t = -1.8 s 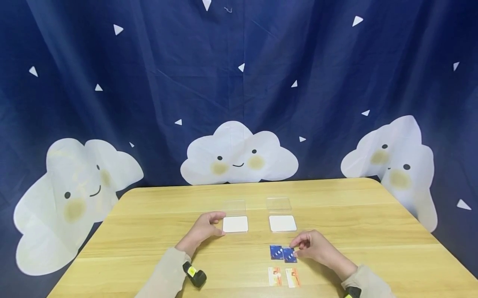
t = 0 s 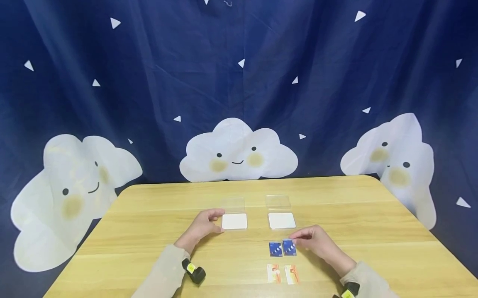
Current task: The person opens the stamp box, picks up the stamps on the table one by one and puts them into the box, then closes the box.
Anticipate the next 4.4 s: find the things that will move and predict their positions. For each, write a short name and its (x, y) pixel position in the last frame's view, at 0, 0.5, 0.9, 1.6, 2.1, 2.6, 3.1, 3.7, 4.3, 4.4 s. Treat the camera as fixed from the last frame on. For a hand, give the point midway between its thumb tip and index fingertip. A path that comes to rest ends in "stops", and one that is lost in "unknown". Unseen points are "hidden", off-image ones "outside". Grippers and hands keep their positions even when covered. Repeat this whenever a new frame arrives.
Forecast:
blue stamp: (289, 248) (287, 242) (279, 237) (256, 224) (242, 216) (234, 216) (230, 219) stops
right hand: (291, 242) (289, 236) (280, 230) (259, 218) (244, 210) (236, 211) (232, 214) stops

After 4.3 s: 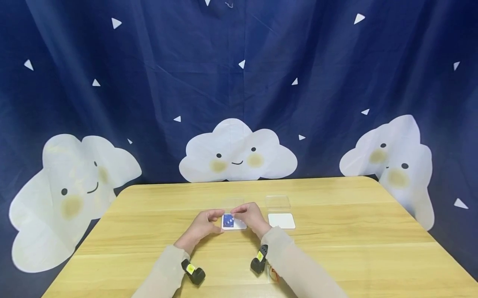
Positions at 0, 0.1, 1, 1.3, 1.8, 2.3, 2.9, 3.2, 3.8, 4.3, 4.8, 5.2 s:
right hand: (231, 216) (231, 216) (231, 215) (231, 215) (231, 215) (230, 213) (233, 213) (238, 213) (253, 218) (262, 227) (267, 236) (275, 242)

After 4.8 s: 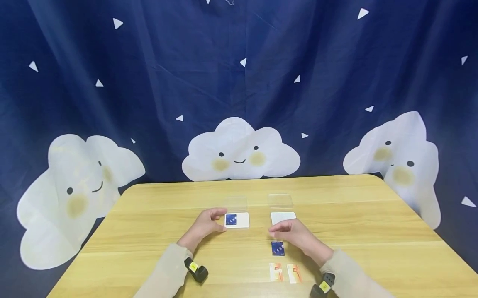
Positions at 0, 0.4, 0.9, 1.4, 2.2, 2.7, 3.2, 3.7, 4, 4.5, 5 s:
blue stamp: (278, 248) (278, 248) (278, 249) (278, 249) (279, 250) (278, 250) (277, 249) (278, 245) (278, 244) (275, 241) (269, 234)
right hand: (269, 235) (277, 241) (279, 245) (280, 248) (280, 249) (281, 248) (281, 247) (281, 242) (280, 240) (279, 236) (272, 229)

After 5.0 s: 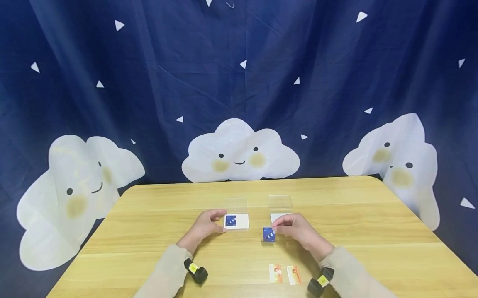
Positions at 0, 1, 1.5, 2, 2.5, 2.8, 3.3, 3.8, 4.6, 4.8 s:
blue stamp: (269, 235) (253, 219) (249, 217) (245, 219) stops
right hand: (272, 230) (257, 214) (252, 212) (246, 214) stops

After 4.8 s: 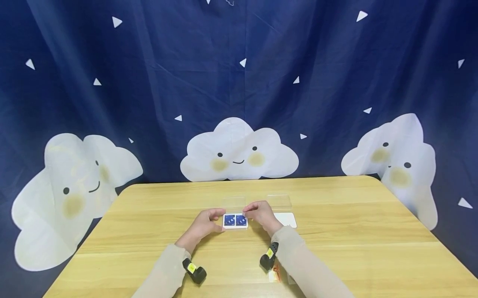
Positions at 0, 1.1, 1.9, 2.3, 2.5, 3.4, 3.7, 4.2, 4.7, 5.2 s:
left hand: (224, 222) (224, 223) (224, 218) (233, 216) (239, 216) (266, 216) (271, 218) (275, 220) stops
right hand: (242, 215) (249, 210) (267, 209) (277, 213) (282, 216) (290, 238) (289, 244) (291, 249) (291, 255) (291, 262)

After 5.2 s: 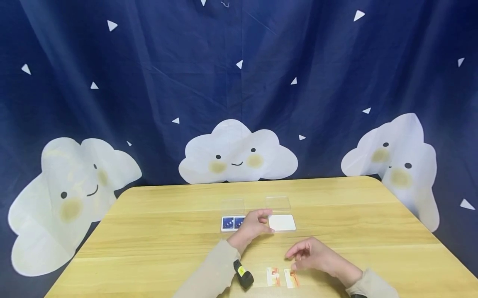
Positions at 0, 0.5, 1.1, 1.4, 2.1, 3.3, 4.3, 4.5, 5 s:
orange and white stamp: (291, 278) (291, 278) (291, 277) (292, 277) (292, 277) (289, 271) (292, 238) (290, 233) (284, 225)
right hand: (289, 265) (291, 271) (291, 273) (291, 274) (292, 274) (290, 264) (294, 232) (293, 228) (285, 220)

